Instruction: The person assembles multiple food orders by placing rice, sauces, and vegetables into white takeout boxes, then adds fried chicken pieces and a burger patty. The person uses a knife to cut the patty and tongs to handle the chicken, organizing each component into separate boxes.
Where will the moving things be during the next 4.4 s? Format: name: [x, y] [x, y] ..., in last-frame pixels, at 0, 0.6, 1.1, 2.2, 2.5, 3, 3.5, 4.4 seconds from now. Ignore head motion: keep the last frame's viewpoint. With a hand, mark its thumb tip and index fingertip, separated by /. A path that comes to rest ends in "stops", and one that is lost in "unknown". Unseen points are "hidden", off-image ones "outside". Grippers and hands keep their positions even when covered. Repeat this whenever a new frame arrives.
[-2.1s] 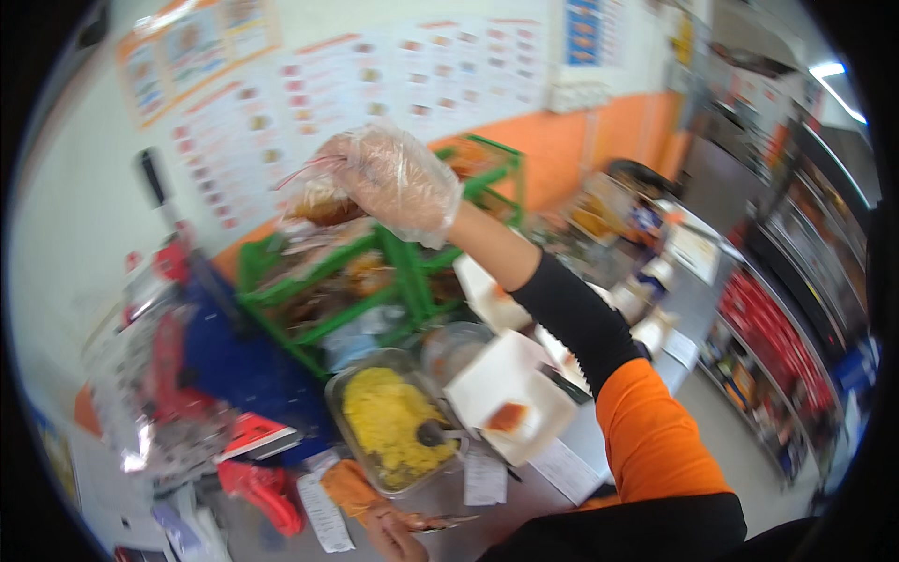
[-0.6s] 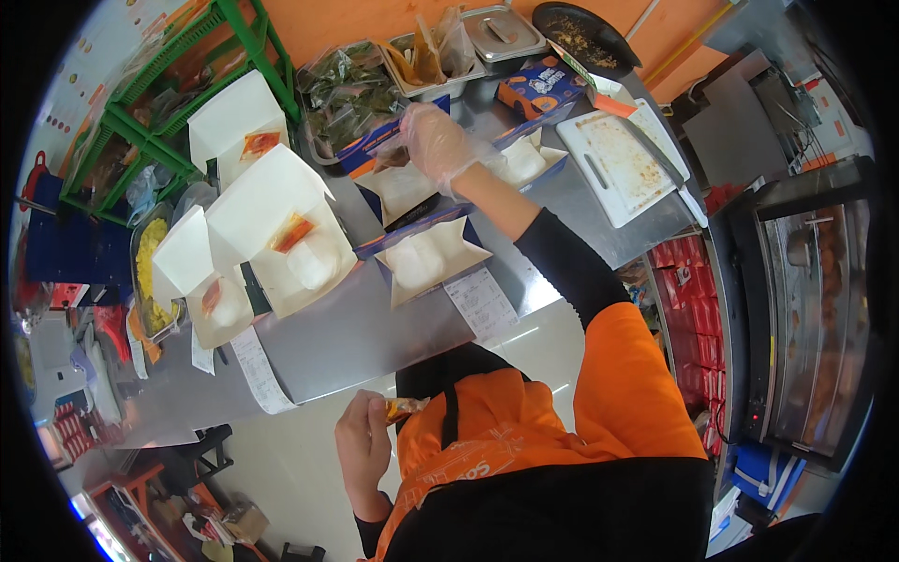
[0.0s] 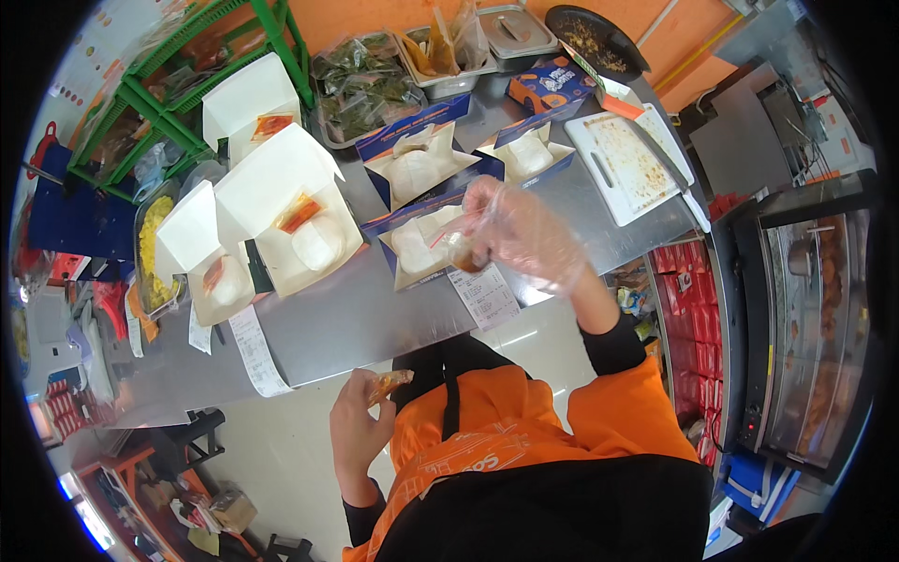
dark sauce packet: [464, 253] [438, 216] [438, 216] hidden hidden hidden hidden hidden
orange sauce packet: [389, 382] [488, 282] [515, 144] stops
bunch of bagged green vegetables: hidden hidden hidden hidden hidden hidden [372, 67] [393, 51]
left hand: [380, 400]/[372, 385] [472, 306]/[466, 281] [451, 320]/[444, 300] [408, 303]/[381, 269] [368, 412]/[358, 401] [235, 405]/[247, 401] [240, 414]/[250, 412] [172, 342]/[164, 346]
right hand: [476, 228]/[477, 215] [512, 287]/[497, 262] [522, 146]/[516, 136] [432, 260]/[418, 241] [401, 278]/[387, 270] [329, 66]/[333, 64] [348, 71]/[361, 64] [385, 48]/[385, 38]

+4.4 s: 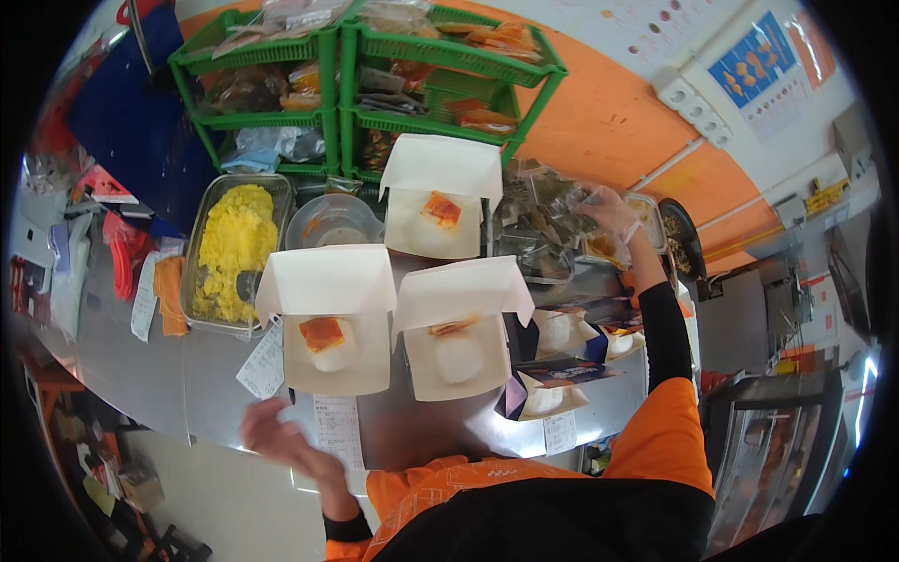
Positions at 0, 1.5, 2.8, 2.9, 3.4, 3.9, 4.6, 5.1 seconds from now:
clear bag of green vegetables: hidden [660, 429] [552, 366] [546, 375] [552, 372] stops
clear bag of green vegetables: hidden hidden hidden hidden [550, 461] [550, 455] [546, 292] [575, 309]
bunch of bagged green vegetables: [579, 214] [588, 443] [529, 474] [530, 478] [510, 476] [491, 456] [442, 515] [252, 491]
left hand: [290, 421]/[260, 413] [586, 416]/[597, 419] [521, 463]/[526, 456] [522, 465]/[528, 456] [516, 463]/[519, 447] [499, 438]/[510, 425] [422, 503]/[432, 499] [234, 478]/[240, 467]
right hand: [577, 209]/[575, 194] [663, 409]/[657, 394] [534, 380]/[530, 366] [537, 387]/[533, 371] [576, 472]/[572, 455] [575, 467]/[578, 457] [554, 298]/[550, 295] [580, 304]/[581, 297]

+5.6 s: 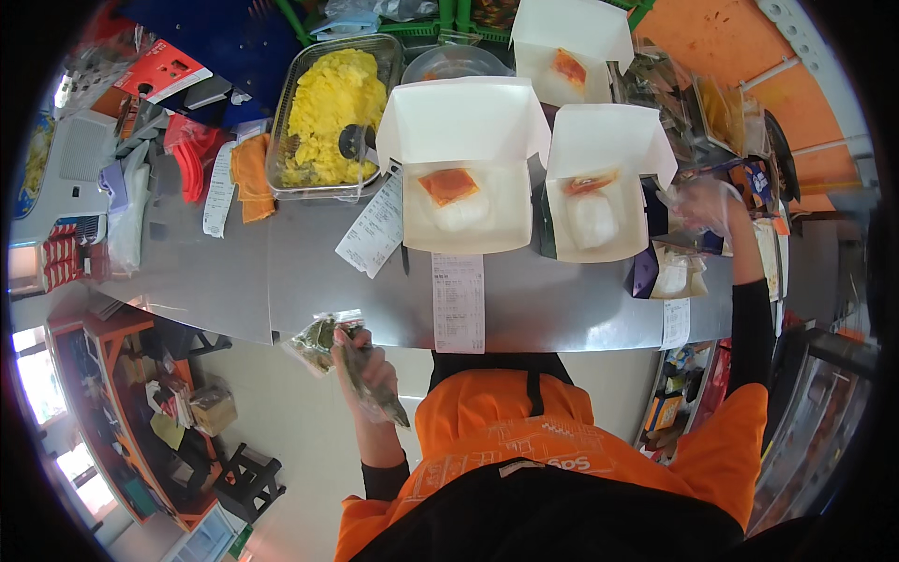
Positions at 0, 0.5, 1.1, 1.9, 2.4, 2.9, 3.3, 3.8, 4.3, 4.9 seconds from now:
clear bag of green vegetables: hidden [511, 373] [559, 380] [510, 197] [671, 210] [578, 240] [446, 180] [446, 185] [454, 179] [454, 179]
bunch of bagged green vegetables: [348, 362] [518, 426] [528, 431] [459, 386] [332, 374] [344, 361] [344, 358] [352, 339] [680, 306] [666, 89]
left hand: [328, 340]/[347, 333] [541, 395]/[535, 370] [560, 402]/[557, 369] [468, 368]/[467, 355] [319, 345]/[332, 349] [335, 339]/[342, 337] [339, 334]/[343, 328] [338, 309]/[354, 303] [654, 321]/[688, 271] [524, 333]/[518, 303]
right hand: [690, 218]/[685, 208] [530, 398]/[532, 369] [569, 391]/[570, 374] [534, 194]/[532, 180] [698, 212]/[690, 200] [604, 229]/[607, 218] [453, 183]/[456, 183] [462, 217]/[466, 186] [723, 282]/[687, 229] [663, 101]/[662, 84]

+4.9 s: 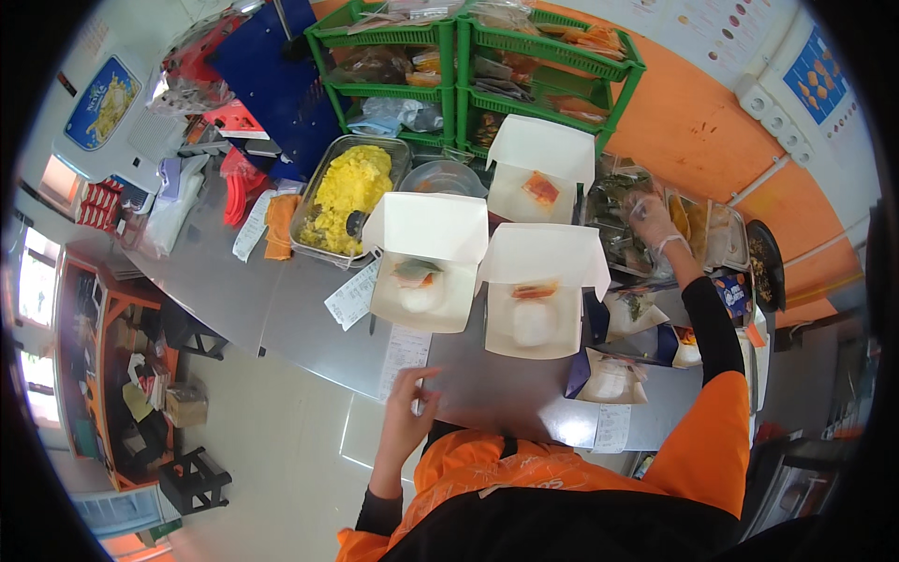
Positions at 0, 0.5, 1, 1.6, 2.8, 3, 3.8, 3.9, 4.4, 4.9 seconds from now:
metal serving spoon: [358, 223] [358, 223] [355, 220] [361, 220] [329, 240] [358, 216] [315, 241] [328, 240] [349, 243] [340, 235]
left hand: [440, 398]/[437, 372] [342, 299]/[326, 284] [339, 247]/[339, 243] [334, 244]/[333, 242] [325, 233]/[322, 233] [331, 242]/[322, 235] [335, 257]/[321, 239] [336, 258]/[322, 239] [335, 240]/[330, 238] [331, 226]/[330, 225]
right hand: [627, 217]/[630, 201] [530, 247]/[527, 222] [361, 248]/[365, 237] [367, 244]/[373, 239] [355, 259]/[358, 258] [364, 244]/[369, 242] [342, 261]/[350, 260] [362, 255]/[368, 253] [365, 263]/[375, 264] [382, 238]/[389, 239]

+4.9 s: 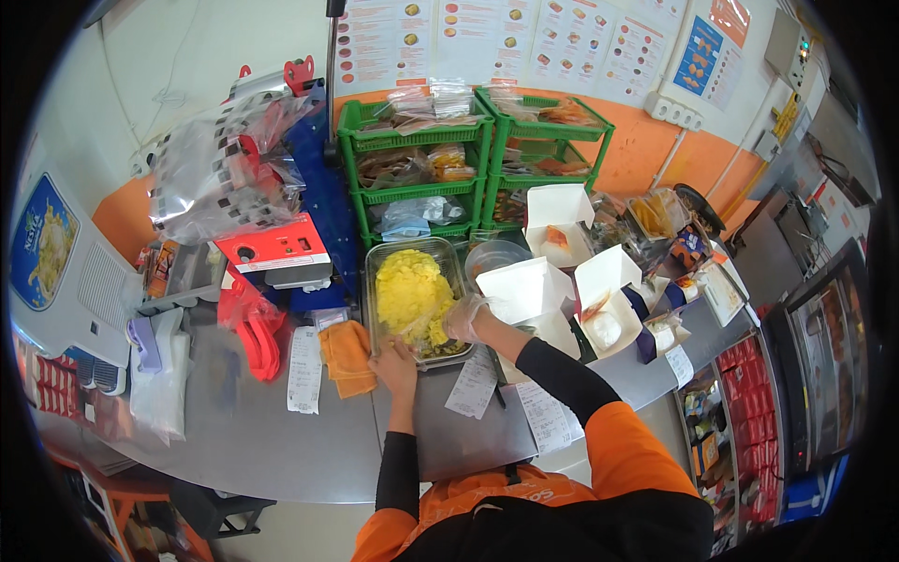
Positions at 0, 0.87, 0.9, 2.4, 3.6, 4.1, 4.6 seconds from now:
metal serving spoon: [449, 334] [464, 315] [478, 317] [640, 335] [603, 339] [416, 313] [439, 337]
left hand: [401, 338]/[396, 338] [390, 355]/[378, 346] [388, 355]/[378, 348] [616, 344]/[602, 334] [497, 419]/[496, 412] [382, 351]/[362, 333] [377, 353]/[370, 351]
right hand: [460, 328]/[462, 327] [488, 326]/[493, 331] [503, 326]/[507, 333] [637, 360]/[636, 355] [609, 382]/[591, 376] [414, 350]/[416, 348] [435, 364]/[439, 360]

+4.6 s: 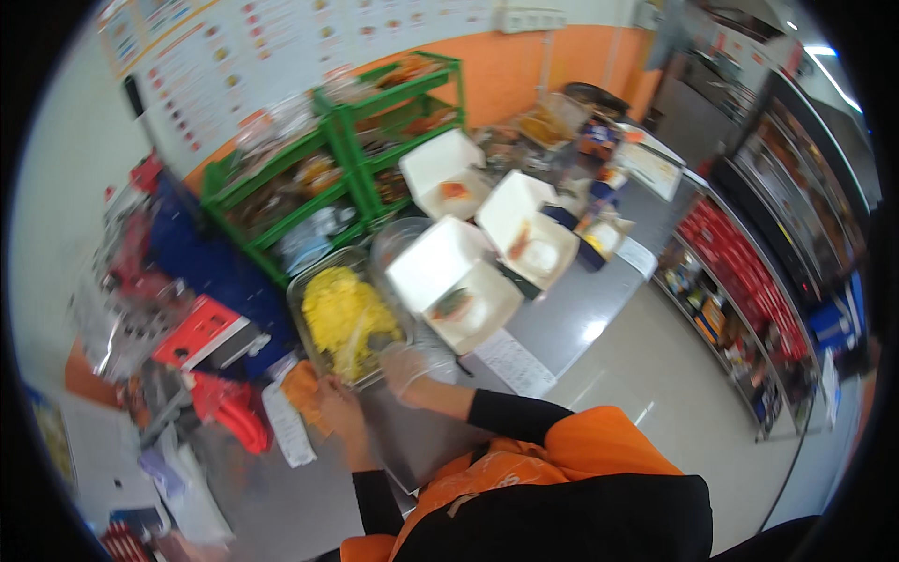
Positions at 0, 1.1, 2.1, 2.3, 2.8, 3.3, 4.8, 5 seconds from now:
metal serving spoon: [379, 341] [379, 352] [379, 332] [473, 273] [633, 177] [613, 183] [442, 290] [365, 326]
left hand: [334, 383]/[327, 384] [343, 379]/[334, 375] [330, 393]/[316, 390] [389, 364]/[377, 358] [604, 173]/[601, 173] [593, 208]/[588, 209] [364, 402]/[341, 398] [346, 381]/[319, 380]
right hand: [388, 368]/[390, 362] [405, 350]/[409, 346] [408, 336]/[399, 346] [513, 284]/[490, 298] [646, 193]/[642, 196] [622, 198]/[617, 199] [493, 293]/[492, 309] [375, 351]/[379, 349]

